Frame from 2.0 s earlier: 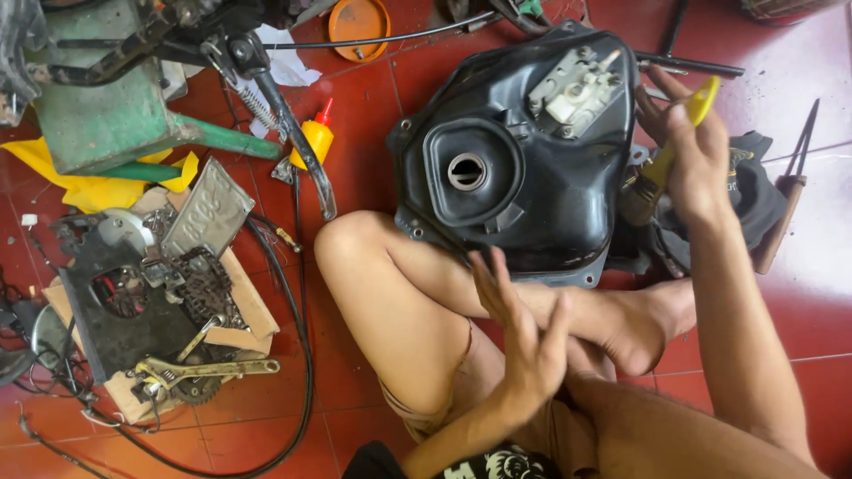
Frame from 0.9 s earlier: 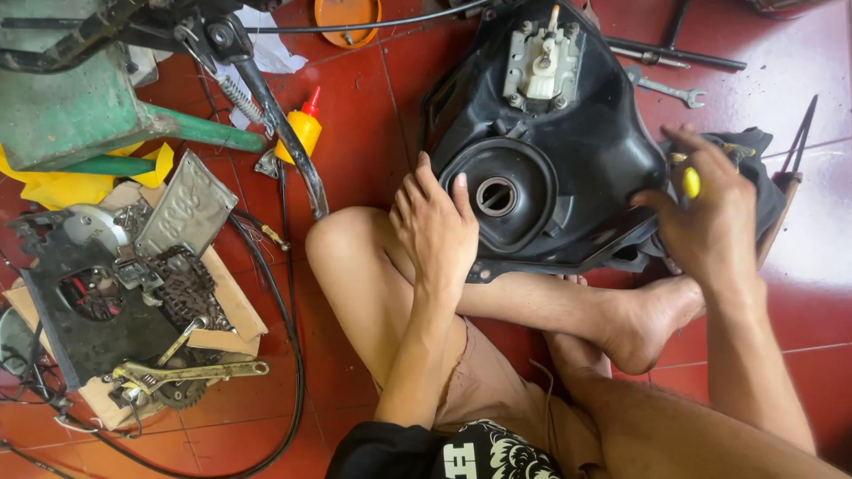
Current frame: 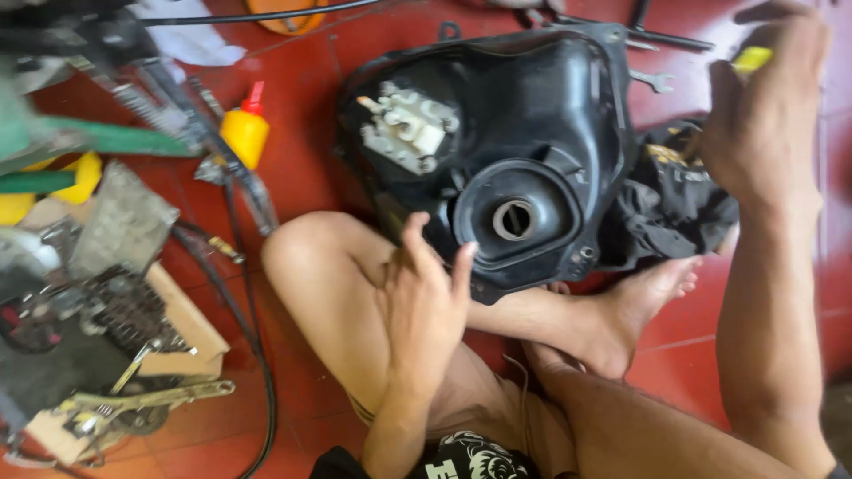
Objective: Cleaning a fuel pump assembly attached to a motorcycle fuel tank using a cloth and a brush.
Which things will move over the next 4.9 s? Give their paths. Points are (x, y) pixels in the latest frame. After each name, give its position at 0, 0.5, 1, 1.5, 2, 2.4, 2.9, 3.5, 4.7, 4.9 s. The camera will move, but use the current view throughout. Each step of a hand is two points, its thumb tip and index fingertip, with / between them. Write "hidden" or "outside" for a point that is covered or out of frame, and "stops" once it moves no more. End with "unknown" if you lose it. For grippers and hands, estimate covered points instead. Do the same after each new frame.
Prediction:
yellow-handled paintbrush: (751, 60) (638, 110) (638, 110) (638, 110) (638, 110) (638, 110) (638, 110) (638, 110) hidden hidden
dark grey printed cloth: (670, 197) (670, 197) (670, 197) (670, 197) (688, 227) (663, 225) (722, 204) (562, 182) (546, 183) (545, 168)
wooden-handled metal file: (740, 192) (740, 192) (740, 192) (740, 192) (756, 223) (810, 256) (802, 368) (650, 289) (557, 269) (547, 257)
left hand: (471, 244)/(415, 216) (605, 237)/(618, 218) (647, 250)/(650, 229) (691, 252)/(713, 226) (684, 255)/(699, 237) (686, 279)/(677, 274) (697, 189)/(692, 203) (482, 229)/(475, 189) (522, 248)/(498, 233) (463, 211)/(438, 193)
right hand: (726, 76)/(744, 20) (740, 185)/(753, 165) (658, 200)/(662, 186) (700, 231)/(699, 218) (735, 241)/(760, 232) (779, 278)/(801, 258) (790, 402)/(800, 355) (678, 324)/(661, 282) (563, 289)/(563, 244) (569, 284)/(559, 228)

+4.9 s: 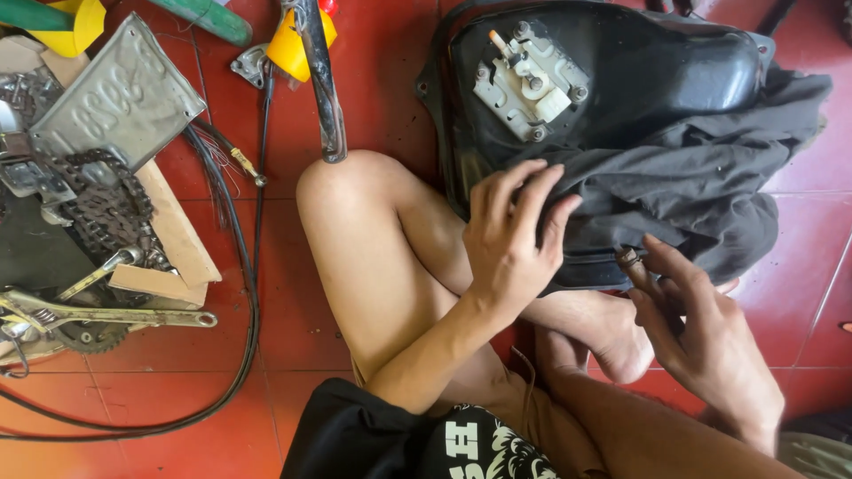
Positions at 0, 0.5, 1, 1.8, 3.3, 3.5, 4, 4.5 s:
dark grey printed cloth: (686, 180) (677, 165) (668, 158) (642, 157) (713, 204) (709, 220) (722, 212) (735, 203)
wooden-handled metal file: (636, 270) (621, 230) (615, 192) (613, 169) (827, 325) (826, 223) (807, 184) (807, 184)
left hand: (571, 194)/(557, 166) (588, 204)/(563, 145) (562, 203)/(581, 153) (586, 212)/(583, 160) (630, 296)/(654, 282) (644, 317)/(678, 302) (640, 299)/(646, 285) (645, 294)/(646, 243)
right hand: (640, 302)/(658, 244) (648, 293)/(624, 245) (653, 251)/(633, 224) (661, 234)/(662, 206) outside (759, 233)/(758, 244) (675, 308)/(677, 281) (757, 355)/(783, 328)

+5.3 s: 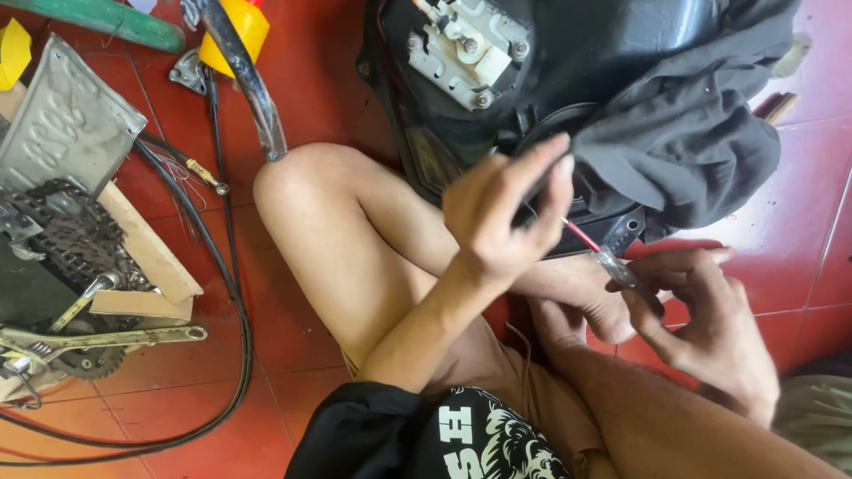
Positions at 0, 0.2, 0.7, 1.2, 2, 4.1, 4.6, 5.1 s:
black motorcycle fuel tank with pump: (539, 93) (539, 93) (539, 93) (539, 93) (539, 93) hidden hidden (546, 109)
dark grey printed cloth: (686, 133) (685, 133) (687, 169) (713, 188) (668, 119) (637, 129) (652, 149) (649, 139)
red screwdriver with clear handle: (606, 258) (640, 238) hidden hidden hidden hidden hidden hidden
left hand: (564, 157)/(557, 142) (576, 169)/(581, 160) (590, 220)/(576, 172) (691, 222)/(690, 147) (585, 125)/(545, 77) unknown
right hand: (634, 309)/(647, 257) (651, 295)/(682, 267) (667, 268)/(712, 237) (678, 270)/(736, 213) (590, 175)/(603, 115) (648, 143)/(619, 109) (669, 161)/(640, 170) (672, 158)/(650, 160)

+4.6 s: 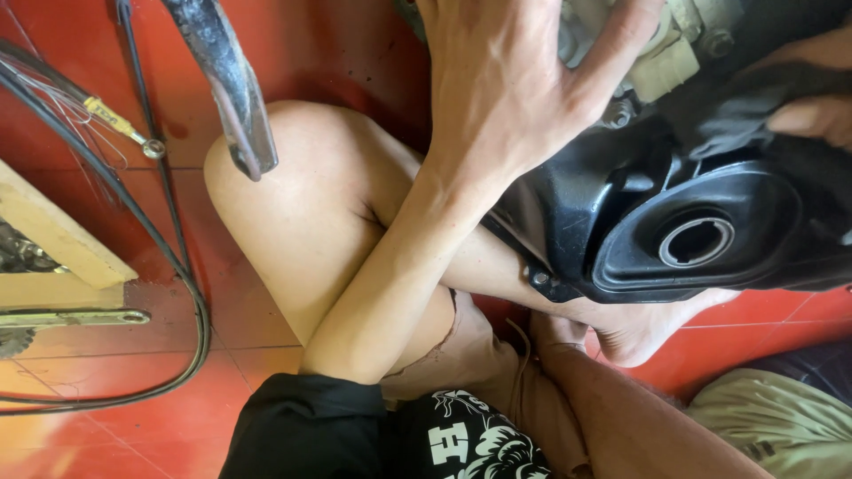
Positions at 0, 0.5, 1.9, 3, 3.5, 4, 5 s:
black motorcycle fuel tank with pump: hidden (682, 102) (767, 22) (790, 58) (769, 84) (780, 62) (795, 39)
dark grey printed cloth: (745, 120) (747, 107) (738, 163) (823, 162) outside (765, 140) (832, 108)
right hand: (761, 143)/(717, 143) (768, 141)/(736, 134) (783, 184)/(785, 140) (797, 197)/(793, 136) (802, 159)/(799, 108) (797, 130)/(797, 94) (841, 99)/(845, 50)

